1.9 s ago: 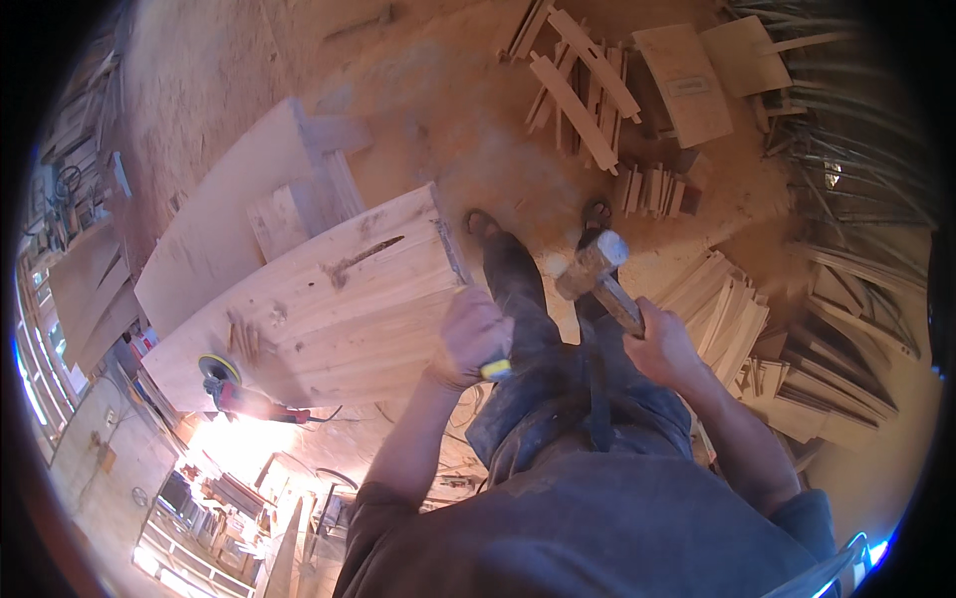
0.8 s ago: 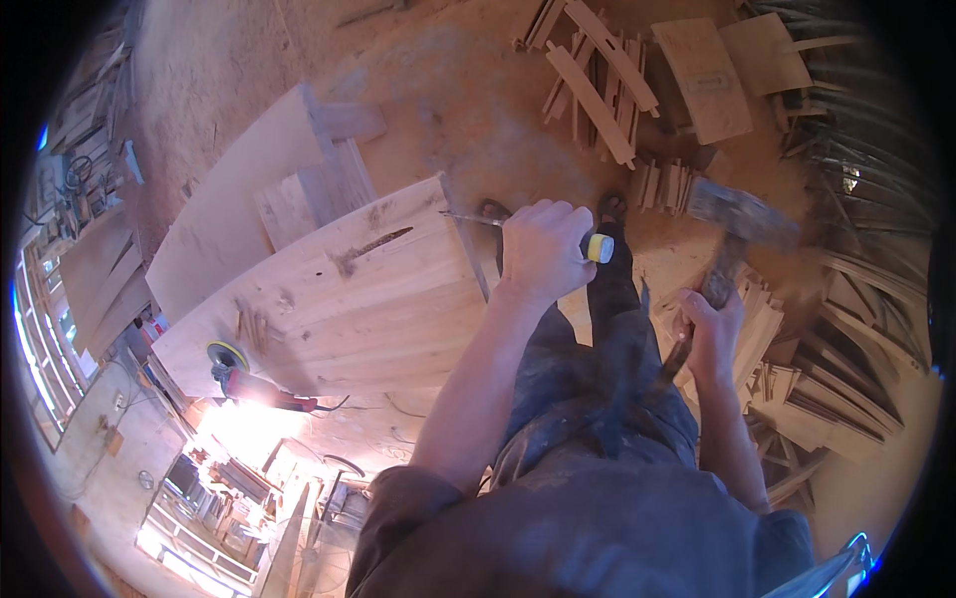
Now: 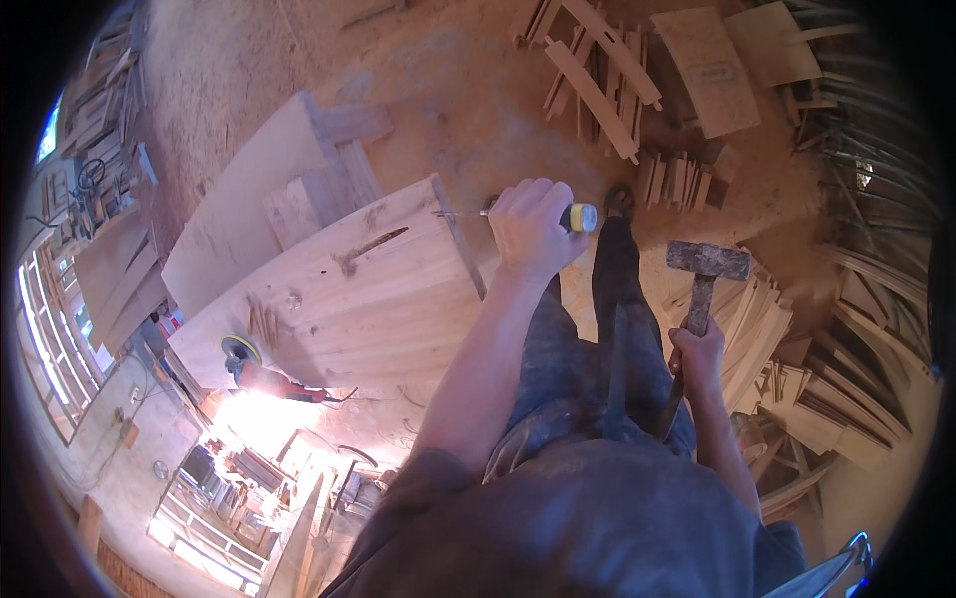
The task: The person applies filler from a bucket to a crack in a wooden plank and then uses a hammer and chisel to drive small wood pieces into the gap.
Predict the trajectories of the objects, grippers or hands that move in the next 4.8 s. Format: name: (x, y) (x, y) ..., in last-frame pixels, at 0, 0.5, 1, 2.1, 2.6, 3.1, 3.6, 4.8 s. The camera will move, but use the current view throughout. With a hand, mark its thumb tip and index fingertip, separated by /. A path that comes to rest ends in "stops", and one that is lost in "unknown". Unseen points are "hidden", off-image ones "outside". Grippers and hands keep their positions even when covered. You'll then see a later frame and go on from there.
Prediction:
short-handled sledge hammer: (701, 296) (654, 276) (601, 312) (629, 314) (683, 306) (685, 305) (694, 294) (672, 304)
chisel with yellow and black handle: (515, 215) (360, 265) (500, 265) (502, 246) (542, 228) (529, 222) (524, 226) (519, 226)
left hand: (575, 216)/(568, 212) (343, 247)/(334, 257) (566, 278)/(550, 281) (554, 245)/(538, 249) (605, 240)/(599, 231) (586, 231)/(585, 218) (587, 241)/(584, 230) (579, 243)/(584, 226)
right hand: (674, 331)/(683, 332) (640, 316)/(648, 314) (605, 352)/(605, 339) (589, 333)/(600, 312) (650, 335)/(664, 333) (655, 336)/(669, 334) (660, 323)/(673, 325) (647, 333)/(660, 331)

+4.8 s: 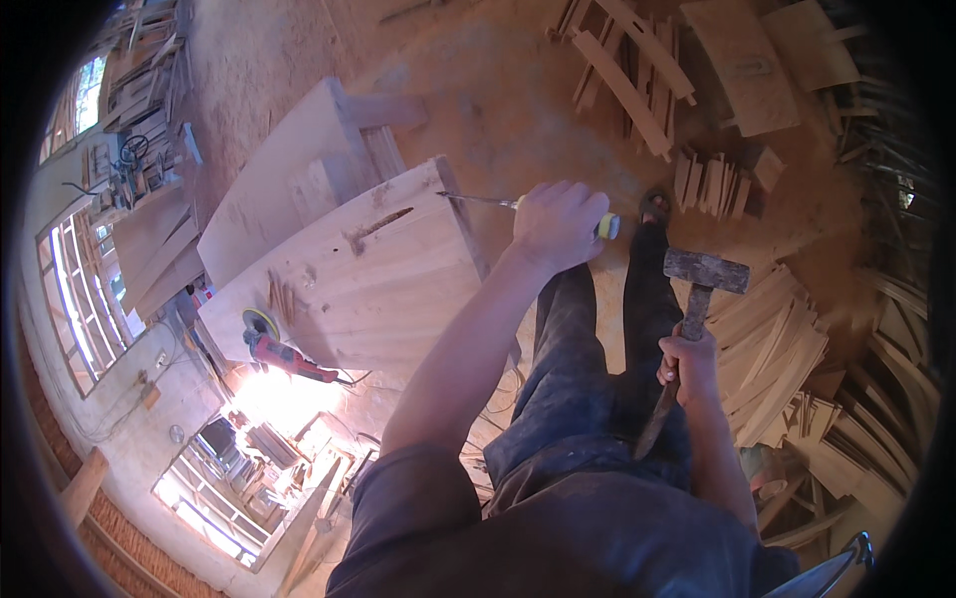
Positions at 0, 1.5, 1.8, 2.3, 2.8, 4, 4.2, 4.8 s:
short-handled sledge hammer: (696, 309) (666, 314) (690, 314) (690, 328) (670, 245) (782, 316) (770, 284) (521, 247)
chisel with yellow and black handle: (526, 208) (502, 240) (498, 259) (502, 238) (509, 204) (570, 177) (612, 209) (434, 297)
left hand: (591, 230)/(595, 210) (579, 253)/(587, 235) (571, 283)/(574, 263) (572, 255)/(570, 239) (580, 211)/(577, 193) (615, 189)/(607, 179) (658, 271)/(657, 258) (432, 297)/(423, 280)
right hand: (664, 341)/(679, 340) (643, 340)/(653, 337) (654, 333)/(666, 335) (623, 325)/(636, 326) (645, 288)/(658, 288) (761, 345)/(773, 343) (757, 312)/(767, 313) (569, 286)/(572, 278)

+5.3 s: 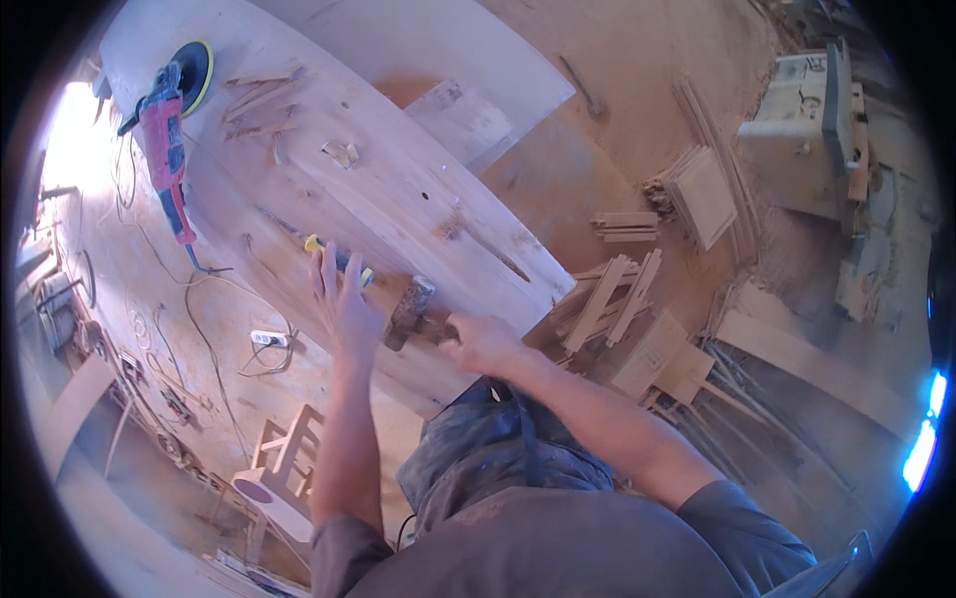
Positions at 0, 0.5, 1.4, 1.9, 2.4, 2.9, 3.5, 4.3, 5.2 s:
thin tapered wood sliver: hidden hidden (265, 124) (470, 176) (500, 241) (493, 233) (513, 218) (513, 220) (516, 227)
left hand: (358, 289)/(356, 258) (490, 338)/(470, 314) (507, 338)/(486, 325) (540, 302)/(523, 316) (540, 275)/(545, 309) (525, 266)/(543, 312) (540, 179)/(504, 202) (521, 181)/(491, 219) (510, 200)/(488, 234)
right hand: (450, 348)/(455, 336) (510, 255)/(501, 255) (314, 123)/(316, 120) (462, 127)/(460, 125) (478, 223)/(472, 212) (479, 214)/(462, 206) (525, 172)/(515, 166) (519, 204)/(528, 186) (511, 219)/(516, 203)

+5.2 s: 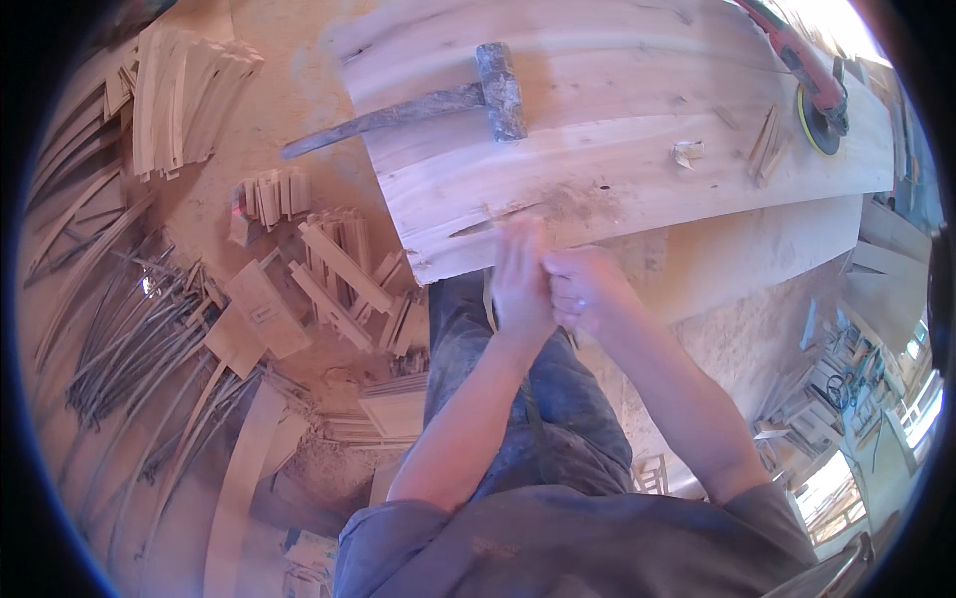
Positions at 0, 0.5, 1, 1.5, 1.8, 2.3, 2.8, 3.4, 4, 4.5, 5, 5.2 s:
short-handled sledge hammer: (445, 102) (445, 102) (445, 102) (478, 127) (575, 185) (692, 299) (665, 266) (621, 241) (592, 251) (589, 253) (635, 236) (639, 237)
thin tapered wood sliver: (530, 254) (537, 247) (457, 294) (430, 312) (493, 277) (497, 220) (502, 217) (498, 216) (488, 222) (500, 223) stops
left hand: (556, 261)/(538, 222) (562, 270)/(559, 234) (489, 289)/(486, 270) (485, 308)/(481, 291) (526, 288)/(531, 272) (548, 225)/(554, 198) (545, 217)/(553, 196) (538, 225)/(543, 205) (527, 230)/(535, 210) (491, 238)/(480, 217) (530, 220)/(517, 223) (535, 222)/(525, 220)
right hand: (542, 254)/(561, 271) (564, 265)/(584, 275) (485, 165)/(496, 129) (456, 120)/(477, 105) (567, 214)/(625, 150) (667, 313)/(674, 315) (630, 285)/(639, 283) (597, 276)/(608, 274) (571, 289)/(584, 287) (561, 291)/(576, 285) (612, 267)/(620, 266) (621, 268)/(627, 263)

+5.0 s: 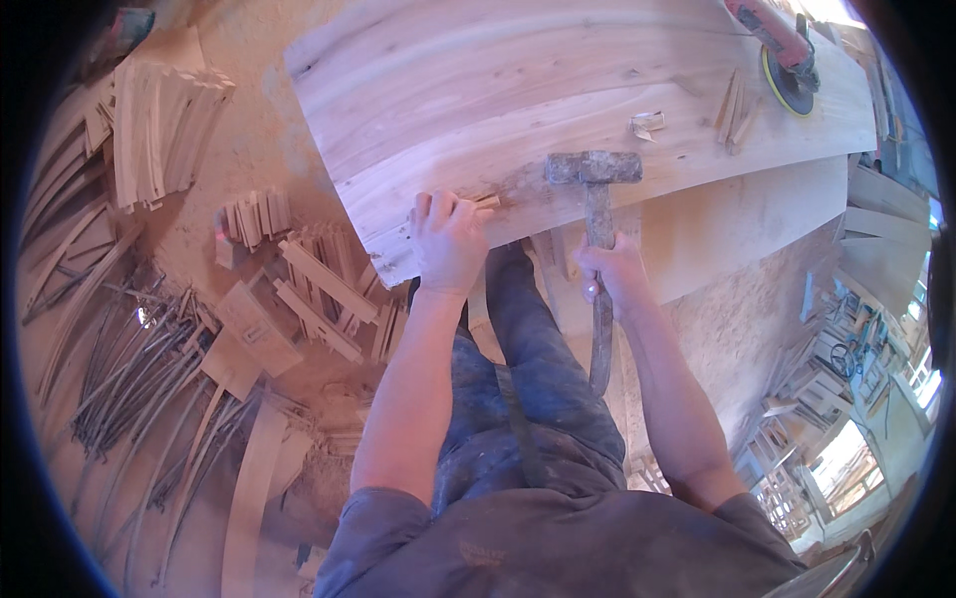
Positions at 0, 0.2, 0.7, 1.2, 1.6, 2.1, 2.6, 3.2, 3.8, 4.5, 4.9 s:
short-handled sledge hammer: (599, 217) (605, 219) (621, 195) (621, 195) (621, 195) (621, 195) (623, 205) (621, 209) (626, 203) (630, 204) (622, 207)
thin tapered wood sliver: (460, 212) (462, 215) (455, 223) (441, 226) (451, 224) (467, 223) (466, 221) (479, 215) (463, 224) (463, 220) (453, 222)
left hand: (490, 213)/(477, 218) (496, 215)/(485, 214) (356, 216)/(336, 210) (352, 180)/(358, 191) (363, 182)/(365, 193) (367, 183)/(363, 189) (524, 227)/(519, 218) (501, 188)/(486, 214) (531, 181)/(526, 194) (456, 219)/(463, 234) (448, 211)/(474, 217)
right hand: (579, 252)/(588, 250) (591, 253)/(598, 247) (550, 240)/(555, 213) (498, 220)/(492, 208) (513, 225)/(503, 216) (516, 223)/(512, 206) (597, 204)/(623, 167) (590, 205)/(620, 172) (604, 191)/(632, 162) (610, 191)/(636, 161) (601, 190)/(627, 158)

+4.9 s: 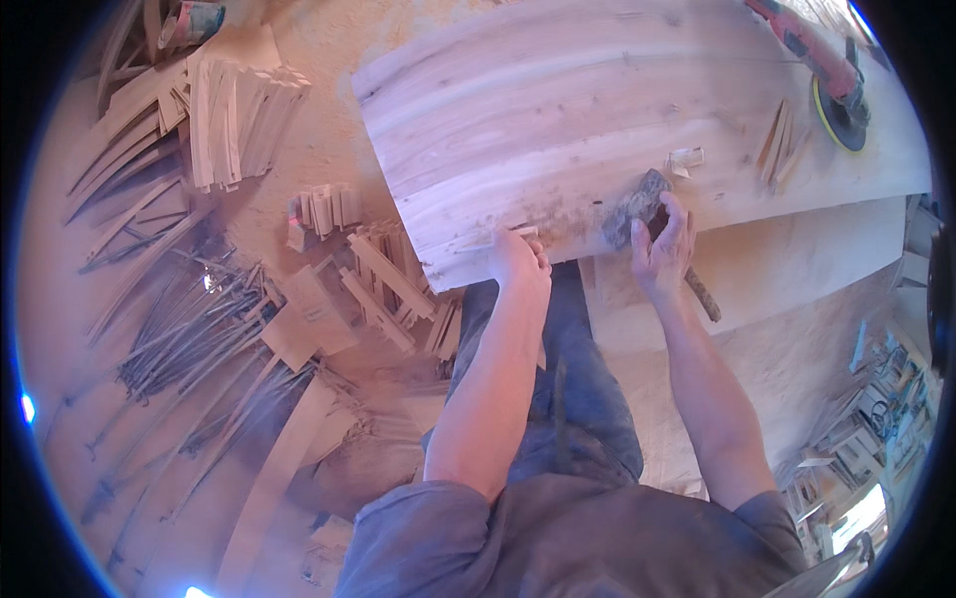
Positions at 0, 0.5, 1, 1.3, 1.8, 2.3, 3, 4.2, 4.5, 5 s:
thin tapered wood sliver: (499, 239) (505, 237) (525, 244) (520, 243) (594, 233) (561, 194) (473, 108) (585, 488) (625, 496) (692, 236)
left hand: (497, 228)/(520, 236) (518, 229)/(532, 243) (536, 210)/(549, 224) (528, 237)/(541, 253) (511, 268)/(515, 277) (287, 284)/(290, 281) (302, 211)/(310, 201) (572, 488)/(567, 475) (625, 500)/(607, 486) (689, 254)/(677, 253)
right hand: (638, 221)/(665, 192) (645, 220)/(670, 192) (569, 223)/(571, 214) (568, 239)/(575, 240) (560, 286)/(567, 282) (530, 302)/(532, 297) (488, 177)/(473, 167) (599, 501)/(593, 500) (631, 511)/(625, 506) (606, 489)/(604, 487)

